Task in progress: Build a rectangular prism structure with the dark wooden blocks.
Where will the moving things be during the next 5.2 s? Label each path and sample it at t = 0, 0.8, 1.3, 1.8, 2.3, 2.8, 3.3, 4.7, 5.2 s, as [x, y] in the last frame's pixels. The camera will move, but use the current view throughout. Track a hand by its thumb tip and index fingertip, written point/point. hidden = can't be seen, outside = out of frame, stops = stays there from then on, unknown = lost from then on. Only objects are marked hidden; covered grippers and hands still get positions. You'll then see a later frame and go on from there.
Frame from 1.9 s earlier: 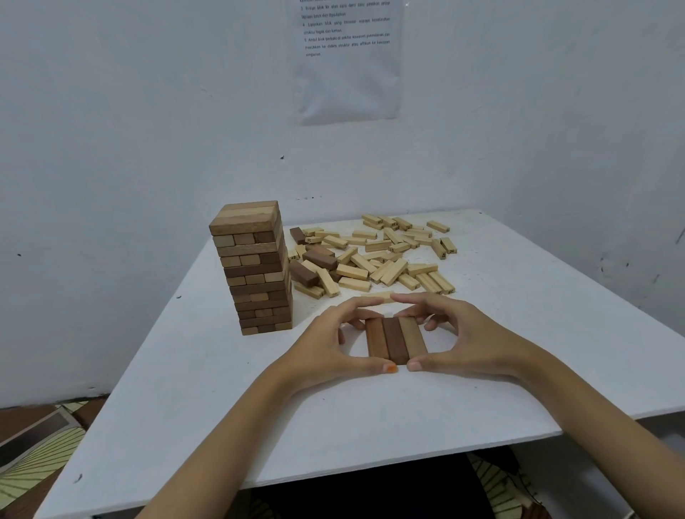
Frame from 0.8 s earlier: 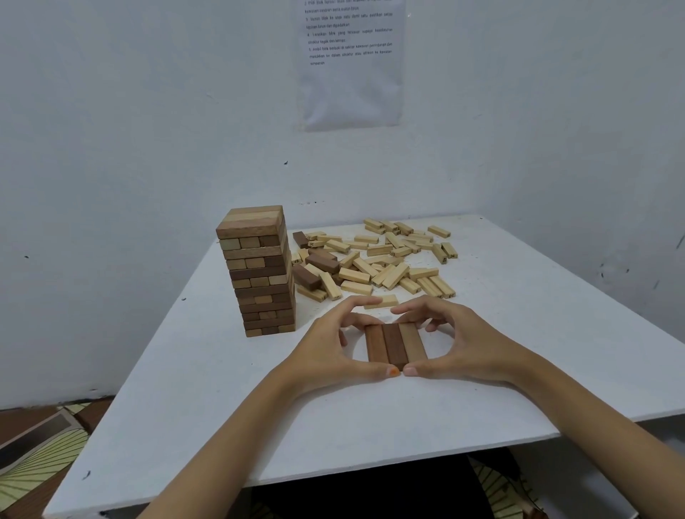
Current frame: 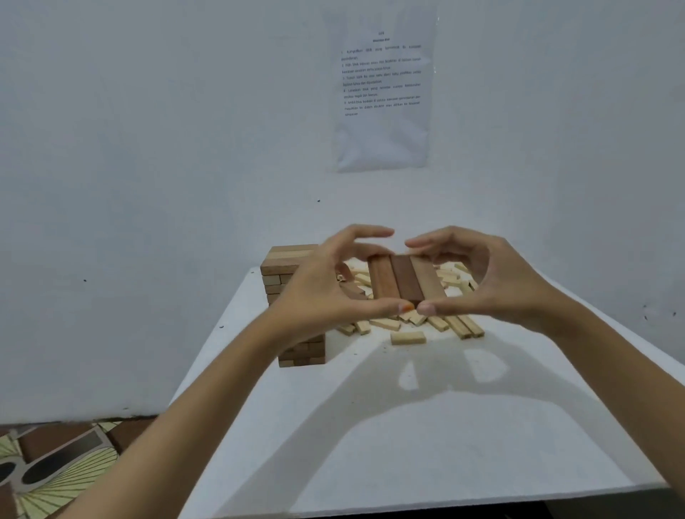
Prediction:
row of three wooden blocks: [406, 278] [290, 241] [292, 248] stops
left hand: [407, 308]/[393, 234] [287, 256]/[284, 207] [282, 259]/[286, 218] [277, 268]/[275, 217] [282, 263]/[282, 222] [287, 263]/[286, 225] [282, 170]/[287, 152] [361, 302]/[366, 283] [361, 267]/[355, 261]
right hand: [418, 309]/[409, 245] [291, 253]/[293, 213] [292, 258]/[292, 225] [298, 261]/[302, 213] [293, 262]/[299, 214] [293, 262]/[296, 220] [343, 196]/[330, 186] [388, 290]/[396, 297] [383, 307]/[377, 297]

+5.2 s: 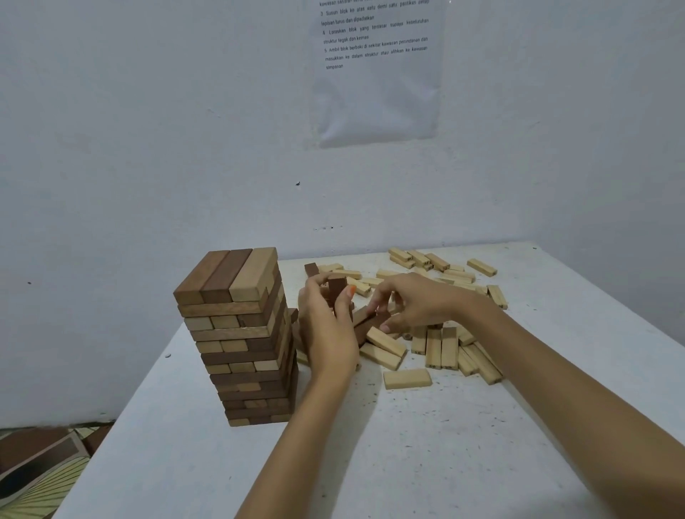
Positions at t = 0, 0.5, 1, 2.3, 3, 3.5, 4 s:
dark brown wooden block: [336, 289] [327, 291] [323, 292] [383, 446] [389, 447] [406, 472] [415, 484]
tan wooden block: hidden [413, 450] [413, 450] [413, 450] [413, 450] [410, 459] [411, 472]
medium brown wooden block: [371, 324] [393, 275] [379, 299] [473, 470] [435, 438] [416, 451] [405, 451]
left hand: [345, 281]/[337, 273] [336, 283]/[335, 287] [328, 281]/[337, 287] [365, 416]/[370, 389] [380, 435]/[378, 394] [396, 458]/[382, 414] outside/[354, 405]
right hand: [376, 328]/[368, 314] [380, 264]/[379, 264] [357, 309]/[358, 304] [439, 428]/[447, 402] [442, 420]/[438, 411] [401, 509]/[414, 406] [424, 511]/[449, 406]

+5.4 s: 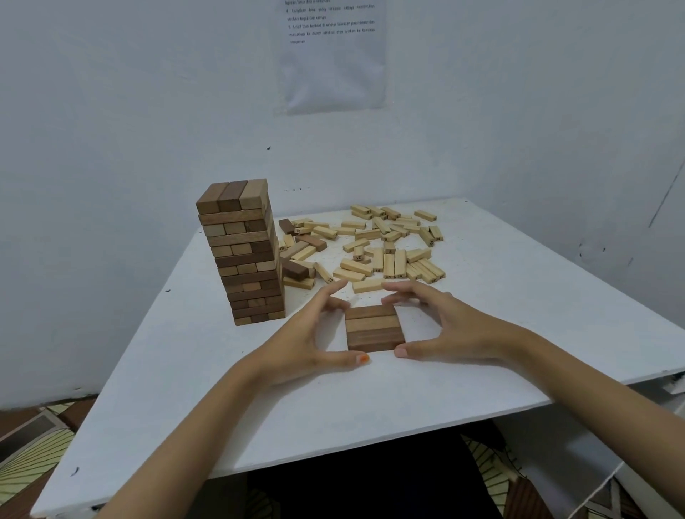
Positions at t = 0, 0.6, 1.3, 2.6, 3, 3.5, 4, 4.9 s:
dark brown wooden block: [376, 339] [376, 340] [341, 194] [229, 189] [227, 190] [231, 191] [234, 190] [226, 190]
tan wooden block: [372, 323] [373, 324] [335, 178] [232, 178] stops
medium brown wooden block: [370, 311] [370, 313] [329, 169] [234, 170] [232, 168] [236, 172] stops
left hand: [368, 357]/[351, 280] [365, 356]/[359, 307] [339, 209]/[319, 159] [218, 197]/[221, 162] [197, 183]/[205, 150] [186, 172]/[200, 165] [194, 186]/[199, 166] [345, 242]/[355, 214]
right hand: [393, 352]/[379, 287] [393, 349]/[377, 304] [363, 202]/[348, 161] [247, 193]/[248, 159] [250, 190]/[260, 145] [255, 186]/[268, 162] [258, 185]/[267, 163] [347, 205]/[331, 203]

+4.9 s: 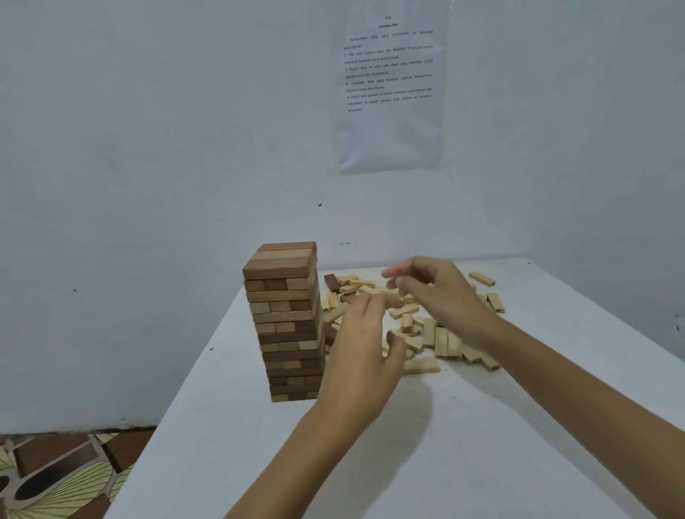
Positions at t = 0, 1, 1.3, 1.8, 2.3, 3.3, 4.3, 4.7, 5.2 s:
dark reddish-brown wooden block: hidden [333, 323] [355, 319] [397, 311] [415, 317] [405, 403] [410, 417] stops
tan wooden block: hidden [341, 309] [341, 309] [341, 309] [347, 308] [440, 392] [433, 418] stops
medium brown wooden block: hidden [358, 302] [372, 295] [364, 293] [362, 298] [460, 370] [466, 404] [456, 413] [452, 415]
left hand: [397, 327]/[408, 296] [359, 343]/[372, 326] [376, 322]/[389, 303] [374, 306]/[387, 295] [409, 320]/[410, 305] [407, 375]/[407, 364] [433, 439]/[418, 368] [430, 456]/[414, 365] [437, 453]/[425, 375]
right hand: [399, 280]/[382, 278] [362, 303]/[370, 304] [371, 278]/[376, 279] [348, 300]/[340, 299] [350, 315]/[342, 303] [427, 368]/[426, 359] [456, 376]/[446, 362] [444, 393]/[438, 368] [448, 450]/[429, 376]

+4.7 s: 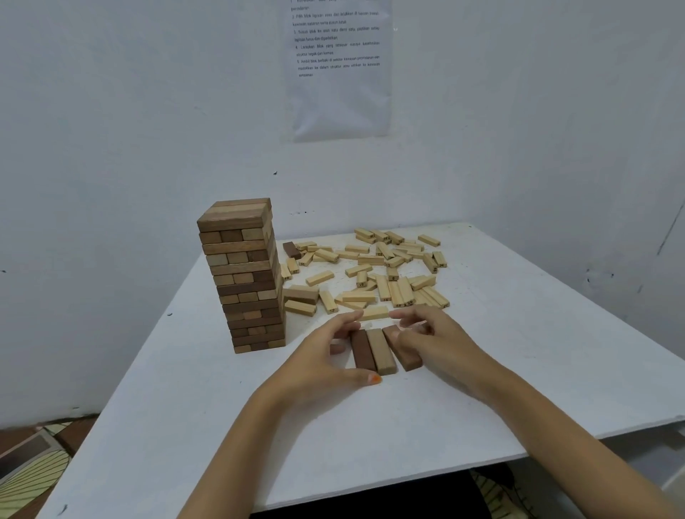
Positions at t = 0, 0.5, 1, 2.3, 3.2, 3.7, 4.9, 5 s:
dark reddish-brown wooden block: [362, 351] [362, 350] [362, 351] [365, 353] [245, 174] [204, 189] [211, 202] [210, 202]
tan wooden block: [381, 351] [381, 350] [379, 351] [383, 353] [273, 173] [225, 188] [232, 201] [233, 202]
medium brown wooden block: [402, 348] [398, 348] [397, 348] [402, 351] [300, 173] [248, 187] [253, 199] [254, 200]
left hand: [378, 380]/[366, 309] [385, 377]/[375, 317] [378, 379]/[372, 311] [381, 386]/[370, 307] [272, 202]/[258, 114] [218, 201]/[225, 153] [221, 218]/[218, 164] [223, 221]/[219, 166]
right hand: [392, 331]/[386, 311] [394, 374]/[377, 316] [391, 377]/[375, 312] [394, 383]/[389, 318] [281, 203]/[288, 122] [228, 206]/[239, 152] [245, 212]/[253, 165] [241, 215]/[250, 165]

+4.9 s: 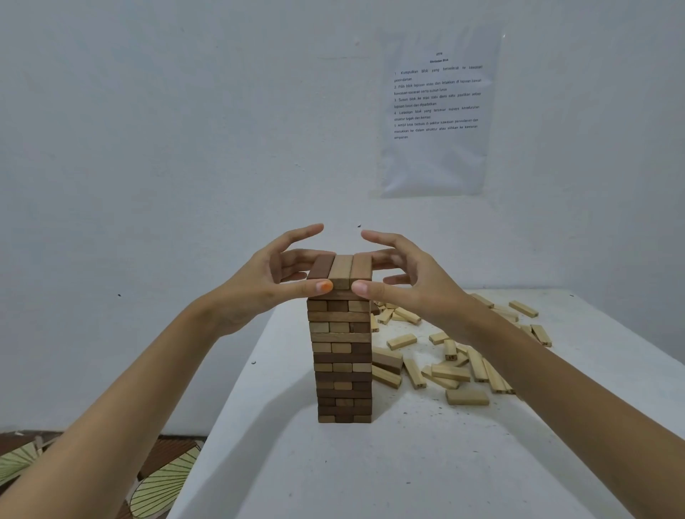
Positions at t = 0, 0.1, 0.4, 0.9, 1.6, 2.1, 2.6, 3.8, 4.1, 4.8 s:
pile of light wooden blocks: [453, 355] [453, 355] [453, 355] [453, 355] [453, 355] [457, 359] [455, 364] [555, 387] [546, 387] [570, 403]
dark brown wooden block: [373, 306] [373, 306] [373, 306] [373, 306] [373, 306] [375, 296] [392, 304] hidden hidden hidden
left hand: [329, 287]/[327, 229] [330, 289]/[327, 231] [329, 288]/[331, 239] [297, 213]/[295, 188] [479, 312]/[482, 311] [419, 295]/[395, 280] [436, 311]/[415, 296] [401, 325]/[368, 310] [388, 336]/[359, 323] [511, 346]/[486, 329]
right hand: [357, 286]/[361, 233] [352, 287]/[358, 233] [351, 289]/[356, 236] [404, 237]/[388, 215] [495, 299]/[476, 297] [446, 295]/[443, 283] [450, 308]/[441, 305] [423, 321]/[406, 311] [401, 329]/[383, 324] [503, 339]/[493, 350]

